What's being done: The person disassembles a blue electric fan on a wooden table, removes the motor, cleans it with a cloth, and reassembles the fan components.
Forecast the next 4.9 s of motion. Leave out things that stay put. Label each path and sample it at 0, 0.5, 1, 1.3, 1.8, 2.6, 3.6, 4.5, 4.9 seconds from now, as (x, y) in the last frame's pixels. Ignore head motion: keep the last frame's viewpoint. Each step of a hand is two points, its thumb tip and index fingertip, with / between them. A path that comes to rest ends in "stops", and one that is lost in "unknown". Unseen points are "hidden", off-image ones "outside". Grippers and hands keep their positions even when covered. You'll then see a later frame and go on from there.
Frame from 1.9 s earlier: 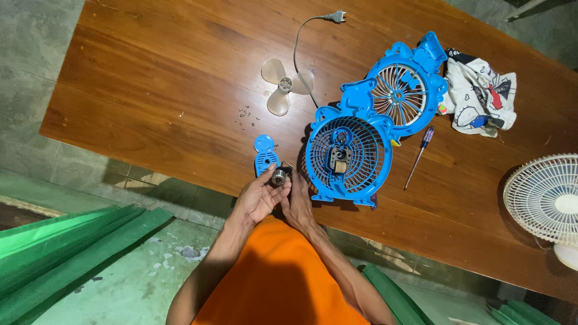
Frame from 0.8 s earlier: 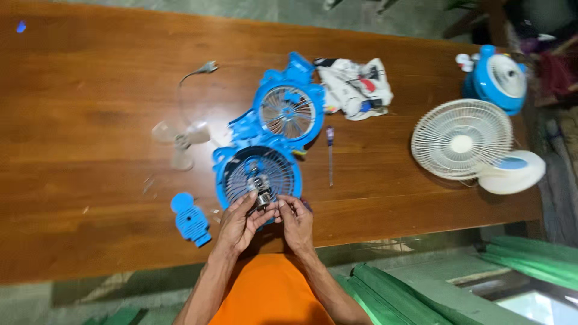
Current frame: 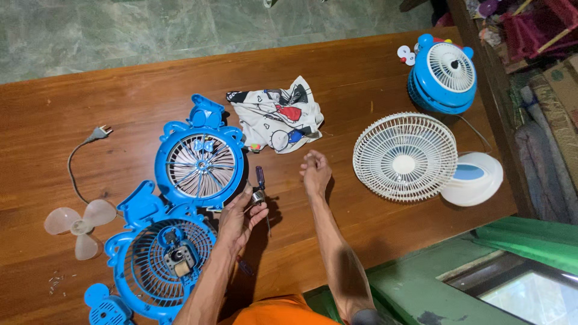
metal motor rotor with black bracket: (258, 195) (257, 192) (249, 200) (234, 235) (211, 290) (219, 282) (223, 282) (233, 278) (230, 287)
white printed cloth: (278, 116) (279, 122) (295, 135) (326, 203) (246, 268) (231, 261) (242, 247) (250, 247) (251, 248)
left hand: (248, 190)/(254, 192) (248, 188)/(252, 188) (236, 197)/(244, 197) (217, 233)/(231, 230) (196, 286)/(212, 285) (211, 282)/(219, 268) (216, 272)/(226, 267) (225, 273)/(234, 266) (223, 276)/(232, 271)
right hand: (310, 156)/(310, 152) (309, 134)/(314, 136) (350, 131)/(353, 116) (412, 196)/(409, 177) (242, 294)/(240, 284) (222, 289)/(213, 281) (231, 281)/(228, 274) (243, 275)/(244, 273) (246, 277)/(244, 278)

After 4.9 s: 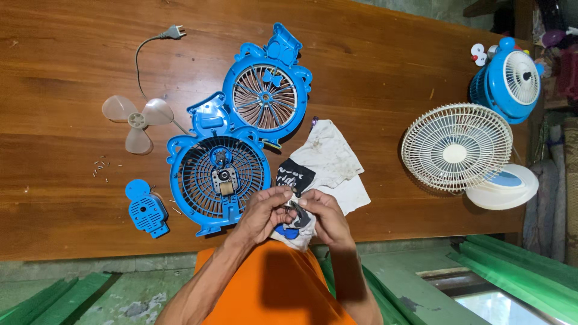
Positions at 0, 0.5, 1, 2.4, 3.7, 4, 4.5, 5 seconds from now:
metal motor rotor with black bracket: (291, 204) (288, 201) (292, 200) (292, 190) (297, 191) (298, 190) (296, 200) (295, 199)
left hand: (288, 192)/(293, 191) (292, 188)/(296, 190) (290, 190)/(295, 193) (282, 178)/(291, 182) (298, 195)/(302, 180) (309, 199)/(309, 193) (304, 207)/(298, 183) (305, 207)/(299, 184)
right hand: (304, 201)/(302, 201) (304, 199)/(303, 197) (302, 201)/(305, 199) (325, 186)/(326, 185) (312, 197)/(312, 194) (325, 191)/(322, 191) (310, 199)/(310, 197) (315, 196)/(315, 195)

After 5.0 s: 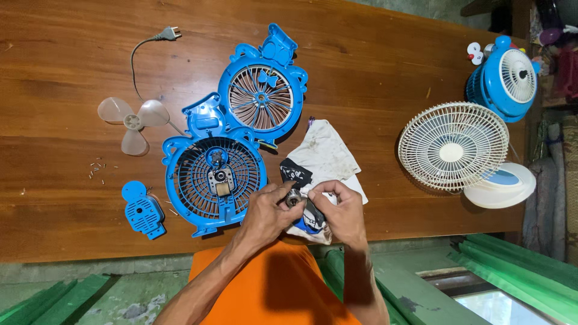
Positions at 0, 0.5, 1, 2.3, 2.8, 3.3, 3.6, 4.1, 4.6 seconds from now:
metal motor rotor with black bracket: (293, 198) (295, 200) (290, 195) (291, 188) (289, 185) (289, 187) (288, 190) (292, 192) (292, 193)
white printed cloth: (320, 175) (324, 171) (322, 173) (328, 172) stops
left hand: (302, 206)/(297, 183) (306, 210)/(300, 191) (300, 202)/(303, 189) (293, 199)/(295, 176) (294, 196)/(295, 173) (291, 195)/(294, 175) (294, 200)/(295, 178) (292, 202)/(298, 179) (289, 196)/(299, 185)
right hand: (313, 195)/(313, 194) (319, 188)/(318, 184) (308, 198)/(306, 197) (306, 195)/(309, 191) (310, 194)/(312, 188) (295, 197)/(300, 193) (312, 190)/(315, 185) (318, 189)/(318, 185) (310, 190)/(307, 186)

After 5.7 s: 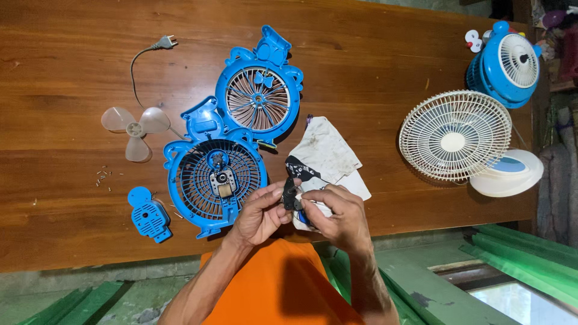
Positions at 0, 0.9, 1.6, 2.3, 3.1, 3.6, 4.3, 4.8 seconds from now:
left hand: (279, 191)/(297, 182) (282, 190)/(292, 178) (280, 192)/(298, 181) (277, 188)/(287, 177) (272, 187)/(285, 177) (282, 199)/(302, 185) (285, 196)/(304, 182) (280, 192)/(298, 181)
right hand: (306, 204)/(306, 196) (300, 203)/(297, 201) (305, 204)/(303, 201) (310, 198)/(310, 193) (316, 195)/(317, 191) (310, 197)/(308, 193) stops

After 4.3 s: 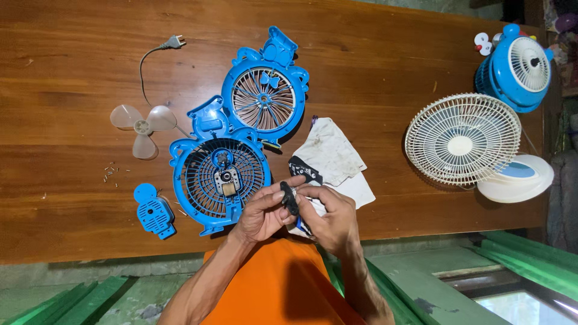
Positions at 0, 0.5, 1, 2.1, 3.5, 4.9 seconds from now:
metal motor rotor with black bracket: (289, 199) (287, 195) (251, 215) hidden hidden hidden
white printed cloth: (328, 170) (321, 170) (299, 178) (272, 176) (282, 178) (284, 182)
left hand: (280, 193)/(301, 180) (276, 190)/(294, 179) (244, 203)/(258, 201) (229, 209)/(227, 214) (226, 208)/(214, 193) (228, 209)/(219, 192)
right hand: (302, 201)/(302, 194) (304, 197)/(303, 194) (281, 193)/(281, 196) (212, 188)/(213, 180) (219, 177)/(220, 182) (233, 178)/(237, 175)

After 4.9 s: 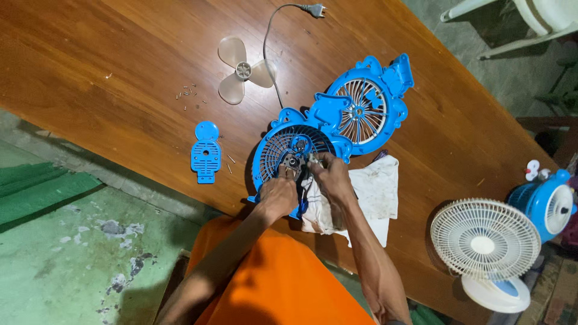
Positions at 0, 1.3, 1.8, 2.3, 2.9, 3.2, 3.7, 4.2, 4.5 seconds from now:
left hand: (288, 189)/(284, 169) (286, 187)/(285, 165) (290, 185)/(287, 176) (285, 185)/(284, 167) (285, 188)/(281, 168) (284, 185)/(280, 166) (282, 188)/(277, 171) (278, 195)/(277, 181) (281, 196)/(273, 190)
right hand: (312, 167)/(313, 165) (318, 165)/(315, 157) (301, 176)/(303, 171) (315, 171)/(311, 168) (298, 184)/(299, 169) (293, 183)/(294, 174) (295, 196)/(293, 190) (291, 167)/(287, 155) (286, 178)/(281, 172)

